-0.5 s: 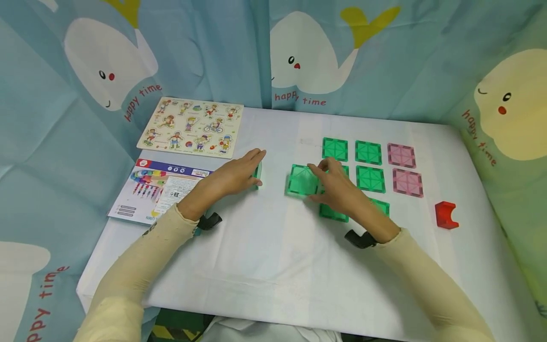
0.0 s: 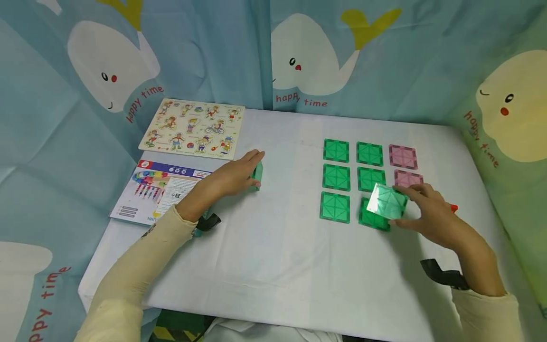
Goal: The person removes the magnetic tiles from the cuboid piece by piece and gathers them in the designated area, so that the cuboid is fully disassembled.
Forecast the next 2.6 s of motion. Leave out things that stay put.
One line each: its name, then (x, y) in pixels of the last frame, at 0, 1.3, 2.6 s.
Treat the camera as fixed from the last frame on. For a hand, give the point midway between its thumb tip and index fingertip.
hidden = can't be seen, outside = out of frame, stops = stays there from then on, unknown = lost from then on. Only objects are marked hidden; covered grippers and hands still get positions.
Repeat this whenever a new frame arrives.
green square magnetic tile: (387, 202) (411, 227) (411, 227)
right hand: (402, 205) (370, 194) (273, 175)

